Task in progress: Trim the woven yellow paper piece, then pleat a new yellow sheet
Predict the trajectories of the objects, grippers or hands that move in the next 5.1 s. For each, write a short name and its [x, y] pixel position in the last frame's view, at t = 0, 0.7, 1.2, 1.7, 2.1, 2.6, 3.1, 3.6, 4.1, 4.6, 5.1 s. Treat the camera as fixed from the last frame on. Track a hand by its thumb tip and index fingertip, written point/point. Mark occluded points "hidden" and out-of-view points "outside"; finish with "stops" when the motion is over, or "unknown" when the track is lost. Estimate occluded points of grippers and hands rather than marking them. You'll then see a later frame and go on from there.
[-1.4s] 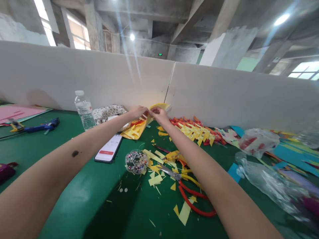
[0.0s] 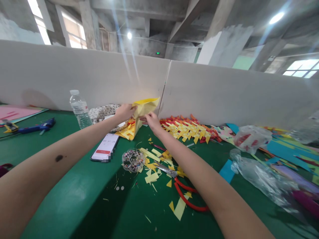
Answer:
plastic pack of yellow paper: [141, 113] [152, 114] [156, 123] [161, 125] [164, 126] [163, 128] [165, 129] [164, 128] [156, 125] [141, 115] [133, 113]
left hand: [137, 107]/[134, 113] [152, 119]/[144, 118] [154, 128]/[149, 125] [162, 130]/[156, 127] [163, 133]/[158, 130] [163, 134]/[158, 130] [165, 139]/[164, 130] [160, 129]/[156, 129] [152, 129]/[150, 131] [135, 116]/[136, 118] [127, 116]/[127, 116]
right hand: [144, 115]/[147, 117] [165, 116]/[166, 115] [166, 117]/[168, 117] [172, 120]/[173, 115] [172, 128]/[179, 119] [168, 132]/[174, 123] [168, 133]/[173, 124] [172, 133]/[171, 130] [159, 134]/[159, 136] [160, 119]/[159, 113] [137, 132]/[133, 125]

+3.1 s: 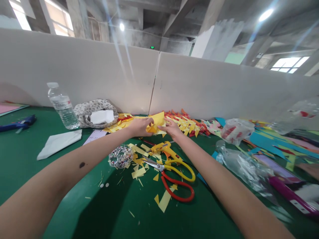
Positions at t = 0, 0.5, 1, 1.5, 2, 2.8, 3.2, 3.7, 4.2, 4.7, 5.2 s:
plastic pack of yellow paper: [155, 123] [153, 122] [144, 119] [129, 110] [121, 107] [128, 115] [130, 119] [132, 126] [133, 125] [135, 124] [137, 123]
left hand: [154, 133]/[153, 124] [149, 124]/[146, 123] [141, 124]/[139, 125] [122, 110]/[124, 112] [114, 110]/[115, 110] [126, 118]/[129, 116] [127, 114]/[128, 119] [134, 126]/[129, 128] [134, 128]/[132, 127] [135, 125]/[132, 128] [136, 124]/[134, 127]
right hand: [157, 127]/[163, 118] [161, 127]/[161, 124] [147, 128]/[147, 130] [148, 113]/[147, 107] [125, 127]/[121, 119] [130, 116]/[130, 111] [128, 122]/[129, 116] [132, 126]/[133, 124] [135, 128]/[137, 126] [138, 127]/[140, 128] [142, 131]/[141, 127]

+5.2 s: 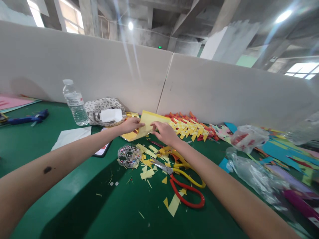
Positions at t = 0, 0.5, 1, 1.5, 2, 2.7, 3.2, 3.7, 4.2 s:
plastic pack of yellow paper: [147, 124] [148, 124] [150, 125] [149, 123] [146, 122] [149, 117] [147, 119] [147, 122] [145, 119]
pale yellow paper sheet: hidden hidden hidden hidden hidden hidden hidden [153, 123] [152, 114]
right hand: [152, 133]/[151, 129] [153, 130]/[152, 131] [152, 137]/[149, 135] [156, 134]/[153, 134] [156, 133]/[157, 133] [155, 126]/[157, 125] [151, 117]/[154, 113] [158, 115]/[158, 115] [158, 108]/[158, 107]

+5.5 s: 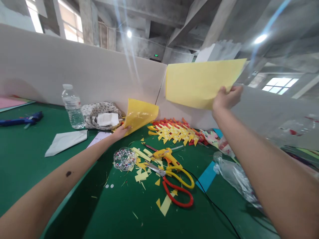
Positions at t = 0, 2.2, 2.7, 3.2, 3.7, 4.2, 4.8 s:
plastic pack of yellow paper: [140, 115] [153, 129] stops
bright yellow paper sheet: [204, 82] [126, 125] [114, 128] [118, 133] [126, 121] [134, 139] [133, 137]
pale yellow paper sheet: [202, 85] [136, 133] [121, 136] [123, 150] [126, 124] [111, 140] [108, 140]
yellow glue gun: [166, 155] [166, 155] [168, 156] [171, 157] [196, 156] stops
red and yellow handled scissors: [170, 179] [170, 179] [170, 179] [170, 179] [170, 179] [168, 172] [186, 171]
left hand: [132, 127]/[132, 126] [138, 135]/[139, 130] [113, 152]/[115, 143] [101, 143]/[108, 132] [105, 131]/[106, 130] [120, 157]/[123, 155] [116, 155]/[120, 155]
right hand: [224, 90]/[223, 84] [176, 168]/[173, 164] [179, 169]/[179, 165] [182, 174]/[181, 167] [197, 167]/[201, 162] [168, 176]/[163, 168] [152, 152]/[148, 154]

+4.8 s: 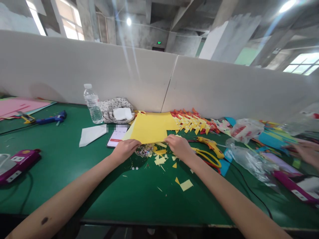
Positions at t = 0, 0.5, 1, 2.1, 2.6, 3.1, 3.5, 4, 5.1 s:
bright yellow paper sheet: [151, 128] [159, 123] [151, 143] [161, 188] [150, 169] [145, 143] [150, 155] [159, 149] [153, 150]
pale yellow paper sheet: [130, 131] [149, 131] [168, 127] stops
left hand: [138, 144]/[140, 145] [131, 138]/[135, 138] [135, 137]/[144, 141] [144, 157]/[162, 178] unknown
right hand: [169, 141]/[165, 143] [187, 118]/[184, 117] [172, 169]/[169, 169] [178, 153]/[175, 157] [158, 152]/[157, 156] [164, 153]/[163, 154] [165, 168]/[168, 168] [178, 154]/[178, 153] [174, 159]/[176, 150]

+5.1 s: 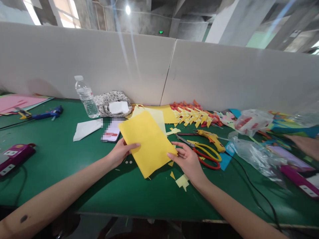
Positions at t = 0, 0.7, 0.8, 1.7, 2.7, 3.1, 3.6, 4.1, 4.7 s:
bright yellow paper sheet: [147, 143] [147, 142] [147, 142] [148, 142] [149, 141] [153, 138] [156, 137] [148, 138] [159, 131]
left hand: [140, 144]/[139, 136] [140, 145]/[139, 135] [140, 145]/[139, 135] [140, 145]/[139, 136] [139, 141]/[139, 135] [137, 138]/[139, 134] [139, 141]/[138, 137] [140, 144]/[139, 134] [141, 143]/[140, 140]
right hand: [168, 152]/[171, 143] [169, 152]/[173, 143] [170, 152]/[173, 143] [171, 150]/[174, 143] [169, 150]/[172, 149] [176, 145]/[178, 143] [178, 143]/[181, 142] [165, 154]/[162, 151] [179, 141]/[180, 144]

